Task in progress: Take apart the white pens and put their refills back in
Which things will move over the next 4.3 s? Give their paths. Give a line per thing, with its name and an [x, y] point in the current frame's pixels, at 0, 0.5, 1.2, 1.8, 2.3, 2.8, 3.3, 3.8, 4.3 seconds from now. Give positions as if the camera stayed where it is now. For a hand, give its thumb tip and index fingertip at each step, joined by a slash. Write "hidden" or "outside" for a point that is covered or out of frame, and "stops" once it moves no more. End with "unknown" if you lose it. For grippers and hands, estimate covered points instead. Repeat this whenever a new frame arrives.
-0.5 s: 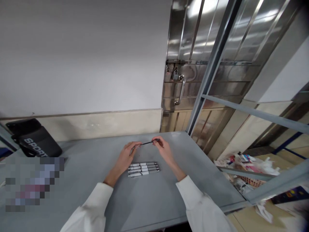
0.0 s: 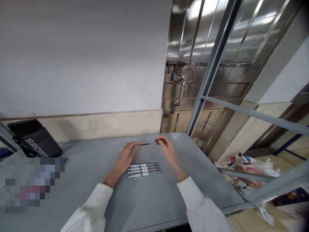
white pen barrel: [134, 148] [135, 148] [126, 148] [129, 148] [129, 148] [128, 148] [128, 148] [128, 148] [131, 150]
black ink pen refill: [143, 144] [144, 145] [148, 138] [148, 139] [149, 141] [151, 138] [148, 140] [146, 142] [141, 147]
dark pen grip and tip section: [158, 141] [154, 146] [159, 142] [161, 141] [161, 145] [161, 143] [159, 143] [158, 144] [153, 147]
left hand: [137, 147]/[142, 144] [138, 147]/[143, 145] [129, 147]/[134, 144] [132, 149]/[137, 145] [133, 149]/[137, 146] [131, 146]/[135, 146] [132, 146]/[135, 146] [132, 146]/[136, 146] [137, 149]/[139, 148]
right hand: [159, 139]/[157, 140] [153, 142]/[152, 147] [158, 138]/[158, 140] [157, 139]/[157, 139] [161, 137]/[160, 144] [162, 136]/[161, 143] [158, 138]/[156, 140] [157, 139]/[155, 142] [151, 143]/[150, 146]

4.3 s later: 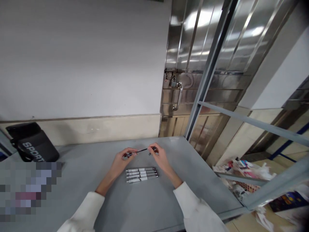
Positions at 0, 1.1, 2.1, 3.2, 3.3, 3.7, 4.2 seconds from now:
dark pen grip and tip section: [152, 151] [155, 145] [152, 147] [147, 154] [147, 154] [146, 154] [145, 151]
right hand: [149, 147]/[149, 149] [157, 143]/[154, 143] [151, 146]/[150, 147] [149, 148]/[146, 150] [149, 149]/[146, 151] stops

